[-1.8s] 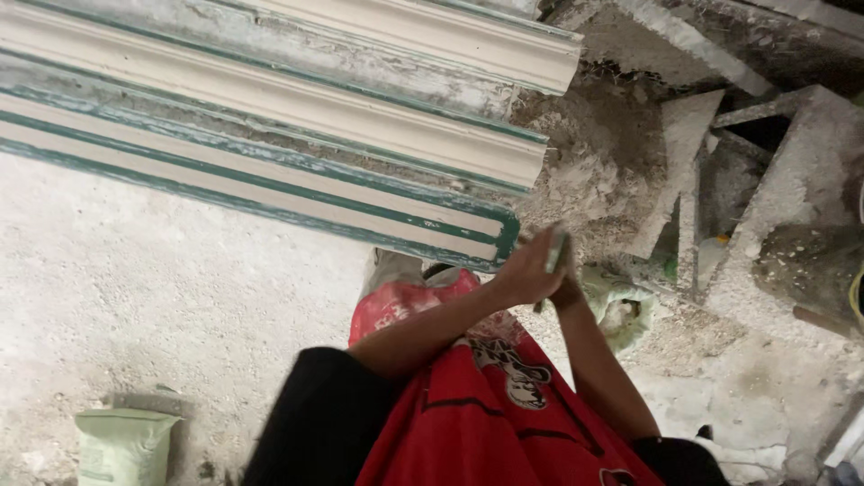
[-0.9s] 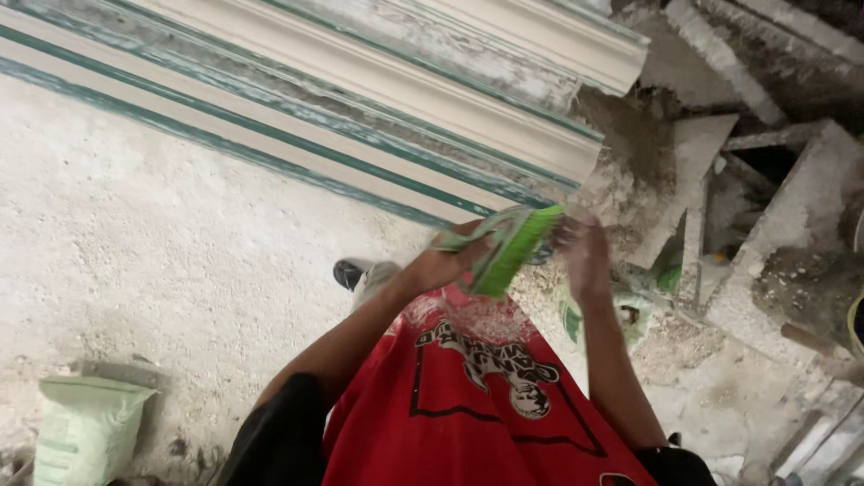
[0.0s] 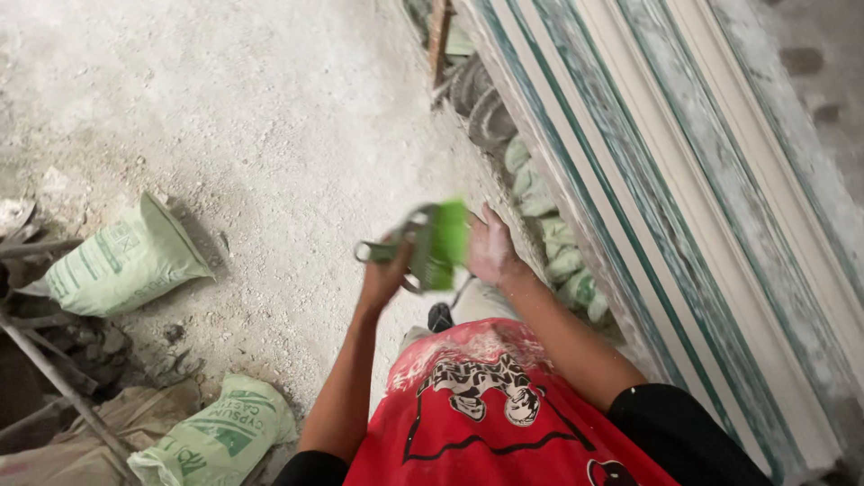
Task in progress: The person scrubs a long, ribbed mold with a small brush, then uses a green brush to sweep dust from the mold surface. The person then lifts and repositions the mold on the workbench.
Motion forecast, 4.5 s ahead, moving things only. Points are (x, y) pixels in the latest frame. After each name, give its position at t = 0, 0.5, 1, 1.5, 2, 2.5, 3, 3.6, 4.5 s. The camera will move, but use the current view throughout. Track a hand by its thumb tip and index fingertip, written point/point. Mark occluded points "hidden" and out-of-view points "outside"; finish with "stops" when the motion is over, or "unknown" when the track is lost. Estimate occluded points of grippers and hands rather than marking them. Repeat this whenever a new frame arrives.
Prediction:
green hand brush: (429, 246) (330, 133) (336, 21) outside outside outside outside hidden hidden
long wide cornice mold: (776, 182) (776, 182) (776, 182) (776, 182) (776, 182) (776, 182) (776, 182) (776, 182) outside
left hand: (402, 235)/(407, 227) (327, 126)/(329, 124) (322, 8)/(330, 13) outside outside outside outside outside outside
right hand: (482, 204)/(444, 207) (412, 86)/(392, 98) outside outside outside outside outside outside outside

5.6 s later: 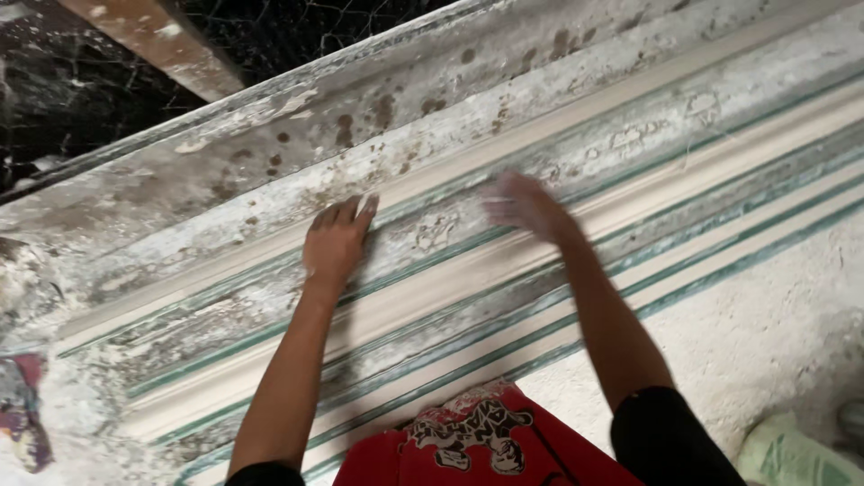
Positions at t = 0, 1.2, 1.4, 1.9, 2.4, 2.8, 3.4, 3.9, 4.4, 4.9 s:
long wide cornice mold: (486, 155) (500, 156) (470, 169) (426, 152) stops
long wide cornice mold: (499, 257) (499, 257) (499, 257) (499, 257) (499, 257) (462, 252) (464, 266) (449, 244) (429, 217) (512, 227)
left hand: (364, 222)/(376, 194) (351, 218)/(342, 211) (362, 198)/(348, 178) (336, 247)/(310, 226) (223, 388)/(181, 385) (148, 400)/(116, 402) (142, 398)/(108, 416) (301, 340)/(279, 309) (364, 264)/(365, 251) (352, 310)/(361, 291)
right hand: (499, 174)/(488, 176) (627, 71)/(653, 73) (613, 63)/(669, 62) (582, 145)/(617, 112) (514, 252)/(523, 225) (474, 284)/(480, 282) (489, 273)/(478, 290) (462, 238)/(471, 250) (536, 255)/(538, 245) (687, 134)/(704, 150)

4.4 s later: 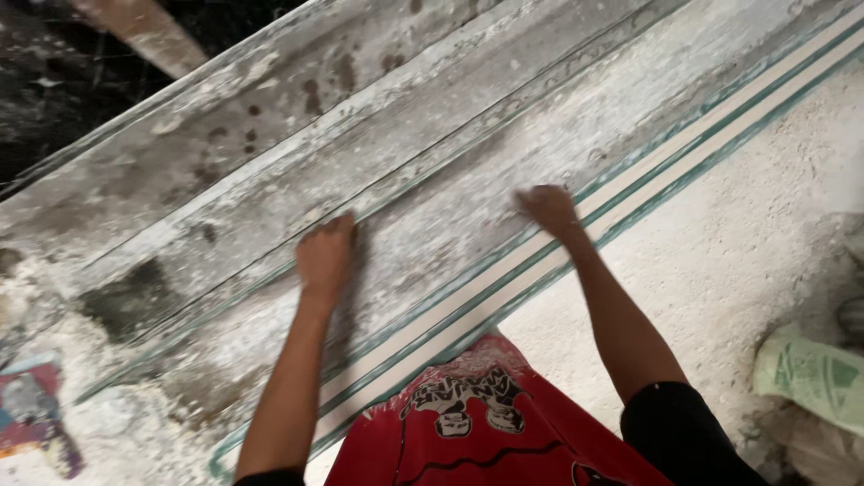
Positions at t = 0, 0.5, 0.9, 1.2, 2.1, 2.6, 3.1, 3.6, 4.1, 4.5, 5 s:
long wide cornice mold: (405, 182) (484, 177) (517, 201) (483, 190) (386, 234) stops
long narrow ribbed mold: (540, 246) (540, 246) (540, 246) (540, 246) (540, 246) (474, 281) (469, 265) (489, 265) (490, 298) (502, 289) (472, 270)
left hand: (349, 228)/(348, 217) (346, 272)/(351, 253) (334, 330)/(334, 305) (339, 288)/(334, 279) (380, 269)/(363, 249) (389, 406)/(369, 373) (363, 360)/(360, 339) (359, 369)/(354, 348) (335, 425)/(334, 401) (332, 398)/(331, 382) (344, 336)/(328, 327)
right hand: (511, 196)/(512, 188) (629, 57)/(650, 72) (621, 105)/(626, 120) (609, 78)/(629, 77) (594, 136)/(601, 142) (532, 259)/(528, 269) (537, 224)/(537, 233) (602, 180)/(591, 183) (593, 228)/(584, 237) (580, 207)/(594, 213) (538, 173)/(588, 141)

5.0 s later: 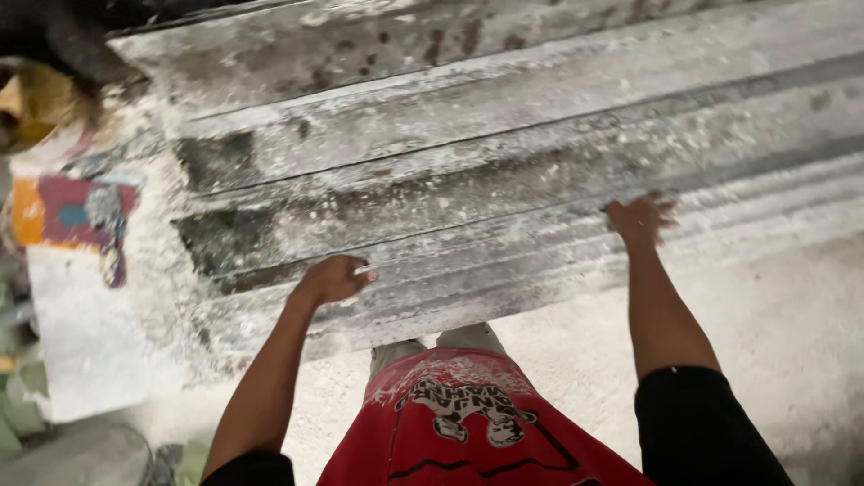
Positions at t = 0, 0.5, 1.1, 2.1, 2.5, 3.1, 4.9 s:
long narrow ribbed mold: (520, 257) (335, 306) (335, 306) (335, 306) (335, 306) hidden hidden
left hand: (379, 275)/(365, 265) (386, 267)/(373, 263) (233, 265)/(214, 268) (185, 285)/(184, 283) (247, 396)/(220, 378) outside outside
right hand: (608, 199)/(668, 187) (588, 175)/(614, 160) (291, 208)/(294, 201) (262, 217)/(273, 209) (218, 363)/(208, 375) outside outside

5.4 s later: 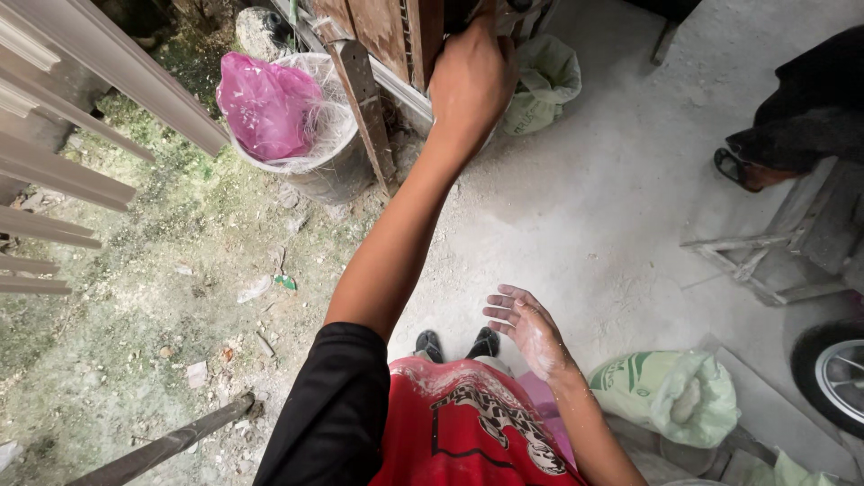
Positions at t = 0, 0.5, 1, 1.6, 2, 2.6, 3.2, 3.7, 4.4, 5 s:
left hand: (502, 39)/(492, 23) (498, 45)/(491, 46) (500, 41)/(493, 22) (501, 47)/(492, 44) (499, 42)/(489, 48) (497, 42)/(489, 38) (493, 42)/outside (494, 42)/outside (498, 46)/(490, 21) (527, 69)/(505, 24)

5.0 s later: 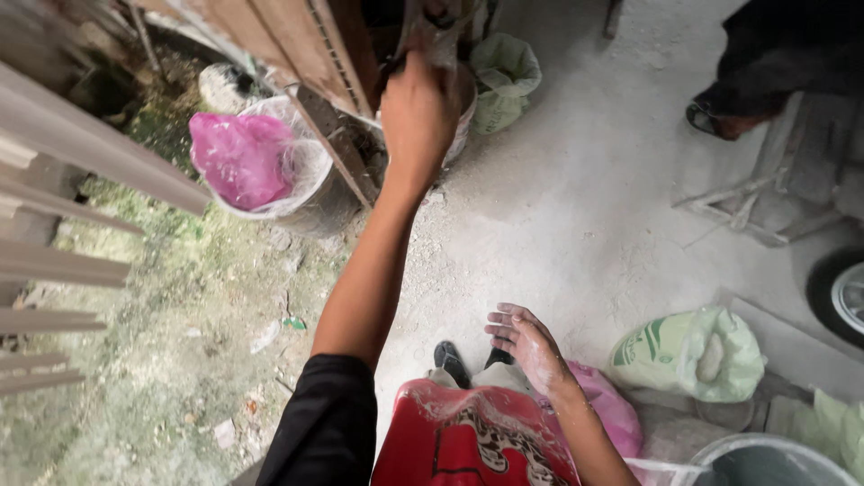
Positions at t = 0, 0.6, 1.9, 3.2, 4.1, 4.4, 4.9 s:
left hand: (453, 75)/(423, 37) (522, 463)/(522, 450) outside outside outside outside outside
right hand: (519, 317)/(500, 307) outside outside outside outside outside outside

